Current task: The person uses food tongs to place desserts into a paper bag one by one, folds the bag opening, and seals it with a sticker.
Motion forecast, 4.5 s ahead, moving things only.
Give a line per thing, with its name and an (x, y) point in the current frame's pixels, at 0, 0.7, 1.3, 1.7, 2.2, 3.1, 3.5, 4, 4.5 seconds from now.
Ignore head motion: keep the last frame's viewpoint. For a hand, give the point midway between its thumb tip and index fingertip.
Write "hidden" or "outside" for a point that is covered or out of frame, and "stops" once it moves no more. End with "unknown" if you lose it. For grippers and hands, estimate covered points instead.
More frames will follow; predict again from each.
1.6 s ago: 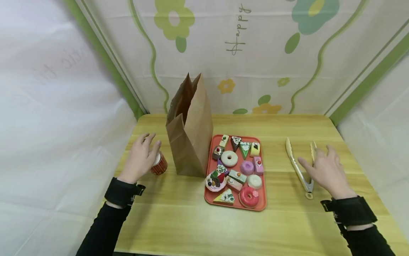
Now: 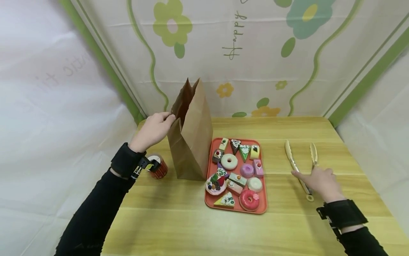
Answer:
cream-tipped metal food tongs: (303, 166) (304, 166) (304, 165) (305, 164) (303, 163) (292, 172) (280, 180) (275, 185) (273, 182)
left hand: (173, 119) (161, 131) (161, 132) (162, 132) (162, 132) (164, 124) stops
right hand: (305, 180) (300, 187) (303, 182) (311, 176) (313, 169) (299, 185) (290, 193) (282, 199) (280, 196)

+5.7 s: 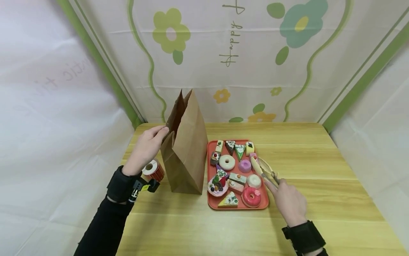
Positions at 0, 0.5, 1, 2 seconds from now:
cream-tipped metal food tongs: (267, 174) (269, 174) (269, 159) (267, 138)
pink rectangular cake slice: (254, 160) (254, 156) (253, 142) (250, 119)
right hand: (273, 190) (276, 186) (278, 171) (275, 154)

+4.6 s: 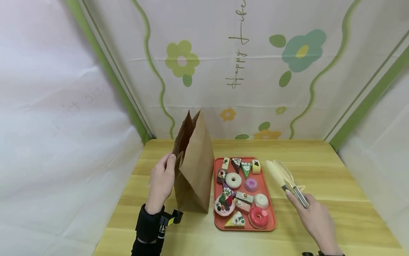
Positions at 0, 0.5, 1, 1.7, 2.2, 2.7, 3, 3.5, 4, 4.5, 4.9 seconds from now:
cream-tipped metal food tongs: (286, 183) (283, 185) (272, 180) (266, 177) (265, 178) (264, 178) (265, 178) (265, 177) (266, 176) (268, 173) (266, 169)
yellow cake roll with dark topping: (256, 166) (256, 166) (256, 166) (256, 166) (255, 166) (255, 164) (256, 164) (256, 163) (257, 160) (258, 157) (256, 152)
left hand: (172, 154) (169, 156) (171, 160) (176, 160) (173, 159) (170, 164) (171, 165) (168, 156) (169, 164) (167, 154) (165, 154)
right hand: (297, 201) (292, 202) (279, 194) (272, 192) (269, 192) (268, 192) (270, 192) (270, 191) (271, 189) (274, 188) (273, 184)

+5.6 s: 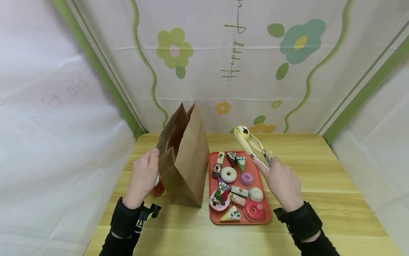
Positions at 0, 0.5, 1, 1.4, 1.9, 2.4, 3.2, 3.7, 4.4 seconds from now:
cream-tipped metal food tongs: (256, 151) (249, 142) (226, 132) (204, 133) (203, 131) (202, 132) (215, 131) (256, 138) (267, 182)
yellow cake roll with dark topping: (243, 133) (234, 122) (207, 109) (183, 114) (182, 116) (183, 118) hidden hidden hidden
right hand: (264, 168) (258, 159) (238, 149) (219, 151) (217, 149) (217, 148) (228, 149) (263, 154) (274, 194)

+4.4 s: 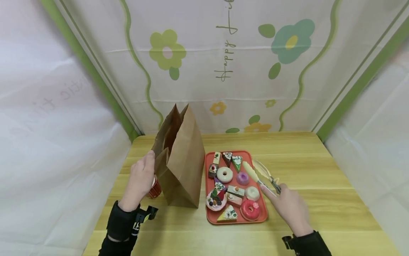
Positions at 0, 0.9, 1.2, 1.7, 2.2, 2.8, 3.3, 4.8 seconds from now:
cream-tipped metal food tongs: (263, 179) (259, 186) (258, 186) (254, 188) (258, 185) stops
small purple ring cake: (242, 178) (242, 178) (242, 178) (242, 178) (245, 177) (246, 175) (247, 174) (247, 170)
left hand: (152, 153) (152, 152) (153, 160) (153, 161) stops
right hand: (271, 192) (269, 197) (267, 199) (262, 198) stops

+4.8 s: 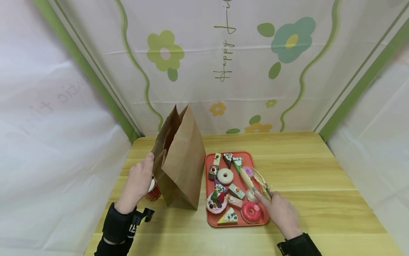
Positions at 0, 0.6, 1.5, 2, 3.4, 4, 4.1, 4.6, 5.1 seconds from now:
cream-tipped metal food tongs: (257, 185) (257, 181) (247, 150) (203, 128) (196, 134) (220, 125) (228, 127) (251, 148) (259, 169)
small purple ring cake: (247, 172) (245, 166) (231, 134) (180, 111) hidden hidden hidden hidden hidden
right hand: (264, 202) (263, 197) (255, 169) (217, 147) (210, 146) (232, 138) (239, 140) (260, 166) (264, 183)

